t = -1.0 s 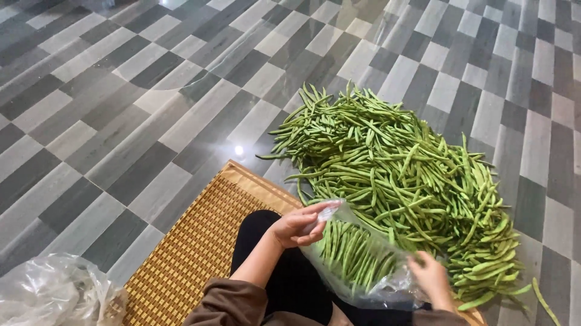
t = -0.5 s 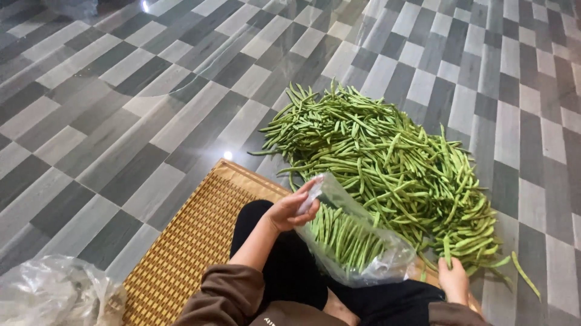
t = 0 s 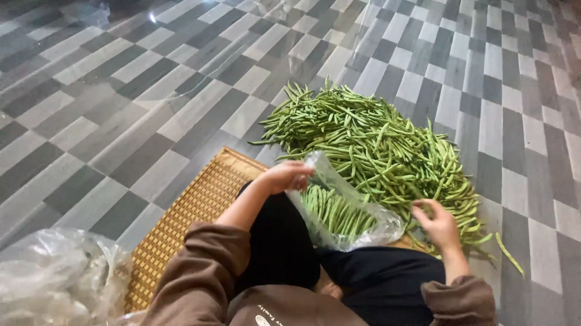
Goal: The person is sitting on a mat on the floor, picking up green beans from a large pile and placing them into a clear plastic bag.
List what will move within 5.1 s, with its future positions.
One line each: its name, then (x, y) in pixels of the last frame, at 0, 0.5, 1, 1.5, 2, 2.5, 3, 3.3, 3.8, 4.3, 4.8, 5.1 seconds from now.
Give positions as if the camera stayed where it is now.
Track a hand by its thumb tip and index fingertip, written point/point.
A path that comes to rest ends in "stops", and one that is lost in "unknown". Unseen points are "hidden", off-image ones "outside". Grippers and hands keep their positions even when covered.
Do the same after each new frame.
clear plastic bag of green beans: (343, 210) (341, 200) (342, 201) (337, 229) (336, 224) (334, 198) (330, 187) (326, 222) (325, 221) (325, 222) (328, 222) (332, 221)
left hand: (314, 169)/(311, 171) (322, 150)/(321, 155) (339, 150)/(338, 152) (341, 156)/(342, 160) (334, 158)/(334, 159) (333, 144)/(334, 147) (269, 174)/(283, 167) (267, 195)/(280, 197) (266, 191)/(278, 192) (265, 189)/(279, 192) (266, 195)/(278, 200) (268, 197)/(280, 204)
right hand: (410, 213)/(413, 203) (319, 223)/(322, 227) (348, 230)/(335, 215) (303, 288)/(292, 277) (291, 276)/(290, 276) (375, 203)/(360, 192) (407, 140)/(404, 139) (366, 204)/(373, 206) (361, 217)/(373, 210) (366, 215)/(372, 212) (397, 178)/(403, 186) (357, 193)/(372, 173)

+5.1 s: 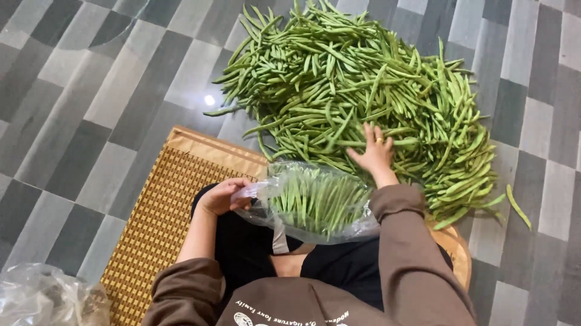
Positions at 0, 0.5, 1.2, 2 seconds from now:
handful of green beans: hidden (372, 141) (390, 120) hidden
right hand: (346, 151)/(364, 123) (360, 162)/(367, 136) (392, 149)/(407, 125) (410, 145)/(412, 145)

